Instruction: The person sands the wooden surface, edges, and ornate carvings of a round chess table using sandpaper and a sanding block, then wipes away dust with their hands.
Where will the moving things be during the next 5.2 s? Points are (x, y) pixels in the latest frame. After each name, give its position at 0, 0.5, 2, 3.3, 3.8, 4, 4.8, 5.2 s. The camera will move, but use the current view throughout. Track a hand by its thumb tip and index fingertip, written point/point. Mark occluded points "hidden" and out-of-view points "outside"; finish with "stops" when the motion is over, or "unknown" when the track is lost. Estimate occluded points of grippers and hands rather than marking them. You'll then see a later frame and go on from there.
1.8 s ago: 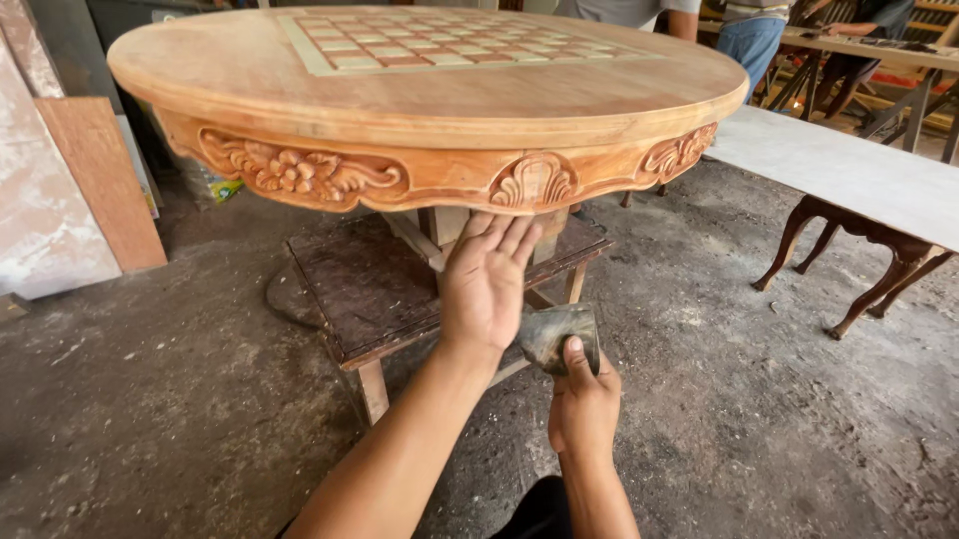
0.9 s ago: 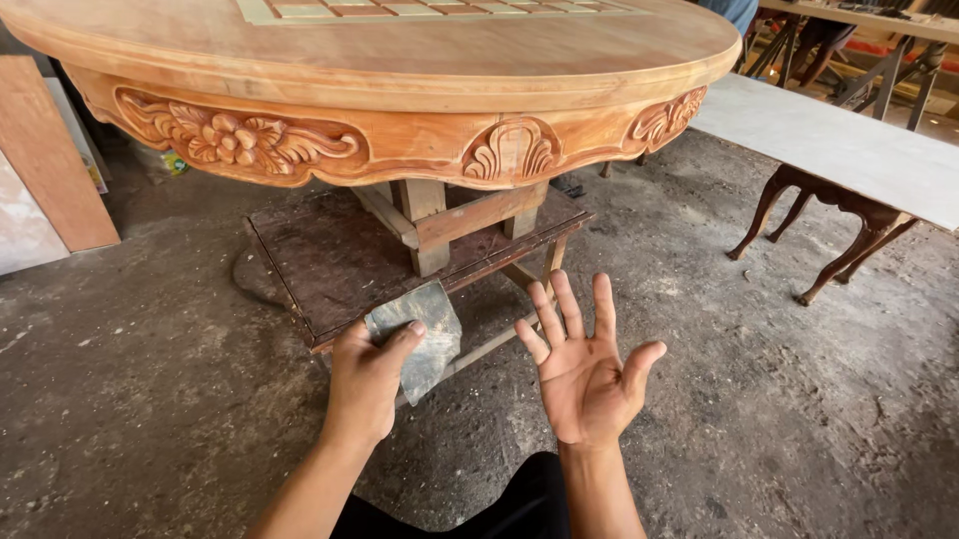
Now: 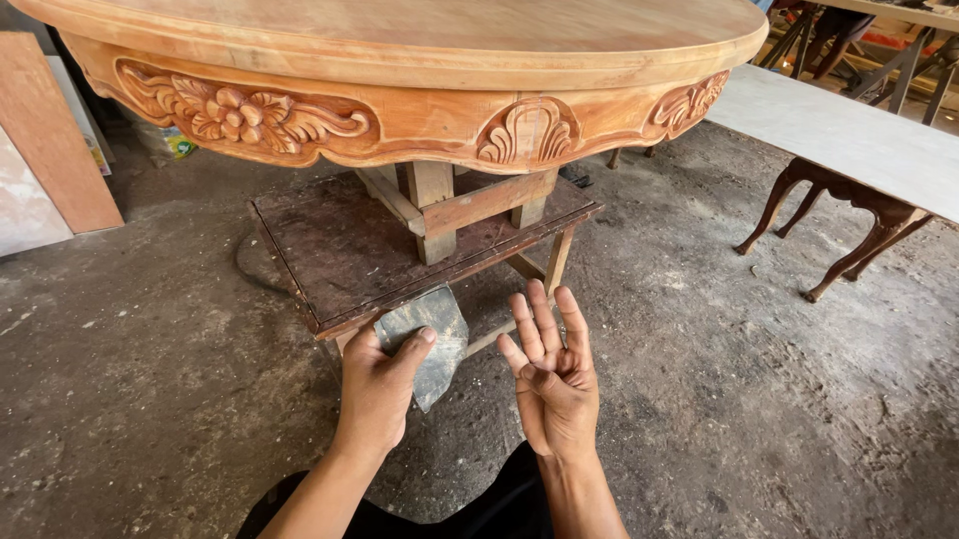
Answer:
worn gray sandpaper: (426, 338) (455, 346) (465, 239) (343, 256) (361, 255) (352, 256) (238, 218) (225, 217)
left hand: (430, 336)/(429, 330) (462, 346)/(455, 332) (420, 249)/(423, 227) (325, 266)/(323, 233) (301, 247)/(313, 232) (299, 260)/(321, 242) (194, 202)/(214, 184) (185, 187)/(224, 185)
right hand: (524, 365)/(562, 292) (519, 364)/(542, 306) (395, 64)/(373, 6) (397, 65)/(375, 4) (379, 57)/outside (381, 51)/outside (384, 52)/outside outside

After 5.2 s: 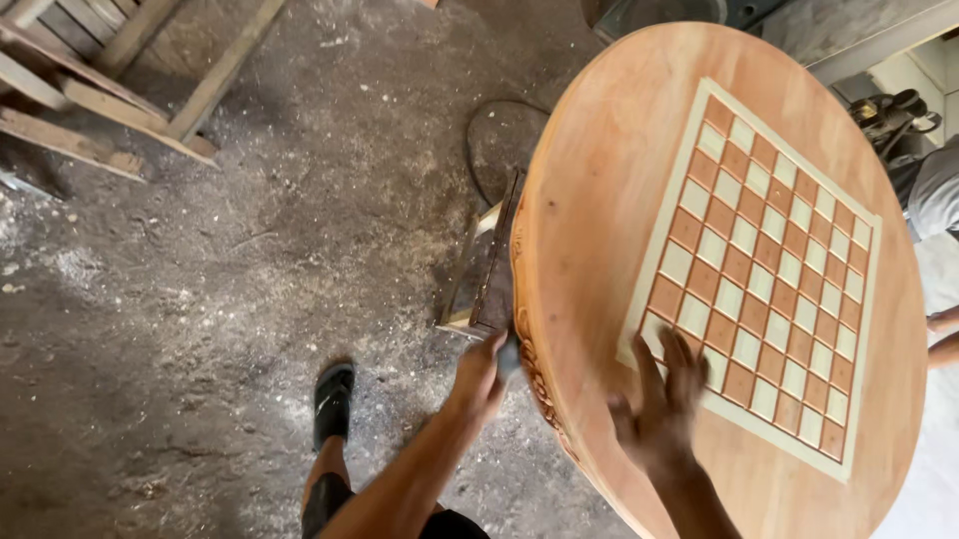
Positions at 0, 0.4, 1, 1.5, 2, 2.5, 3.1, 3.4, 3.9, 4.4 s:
worn gray sandpaper: (506, 353) (491, 261) (500, 260) (500, 253) (469, 209) (516, 199) (517, 170) (504, 192) (542, 114) (579, 60)
left hand: (506, 319)/(522, 318) (493, 256)/(512, 254) (496, 214)/(517, 208) (495, 215)/(513, 209) (467, 203)/(486, 196) (517, 180)/(532, 201) (504, 182)/(528, 210) (511, 161)/(528, 175) (534, 109)/(543, 131) (570, 63)/(577, 91)
right hand: (610, 387)/(635, 335) (552, 230)/(573, 187) (544, 235)/(573, 186) (551, 232)/(574, 186) (553, 230)/(572, 186) (551, 233)/(575, 189) (563, 229)/(576, 186) (562, 222)/(575, 181) (565, 224)/(582, 182) (565, 209)/(589, 164)

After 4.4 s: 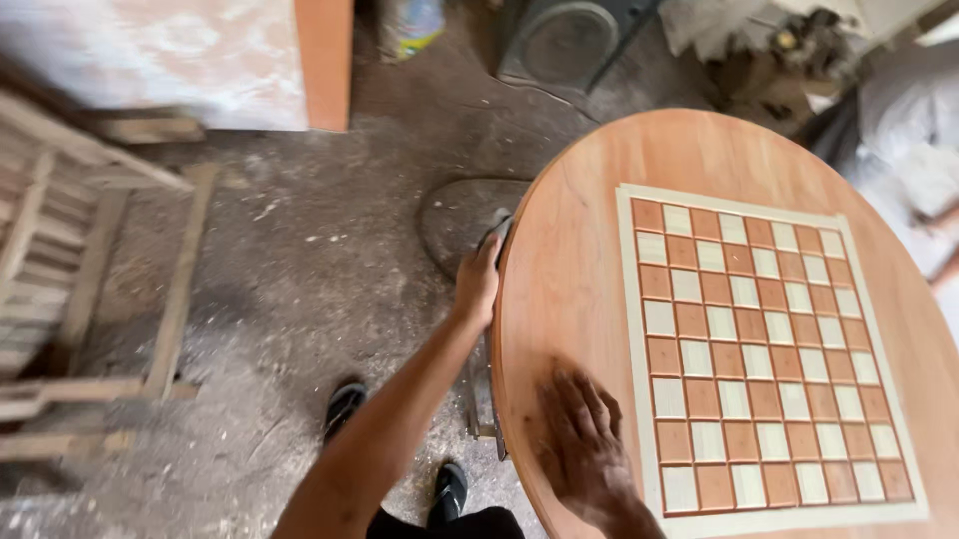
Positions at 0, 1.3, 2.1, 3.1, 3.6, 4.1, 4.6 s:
worn gray sandpaper: (498, 234) (499, 244) (484, 316) (528, 208) (537, 180) (546, 182) (596, 163)
left hand: (490, 245)/(507, 257) (511, 222)/(525, 237) (485, 293)/(503, 299) (532, 211)/(541, 239) (541, 167)/(554, 189) (544, 175)/(554, 190) (584, 171)/(589, 192)
right hand: (541, 433)/(546, 382) (536, 249)/(565, 206) (537, 237)/(564, 204) (546, 247)/(572, 209) (569, 158)/(599, 139) (566, 143)/(595, 126) (572, 144)/(599, 124)

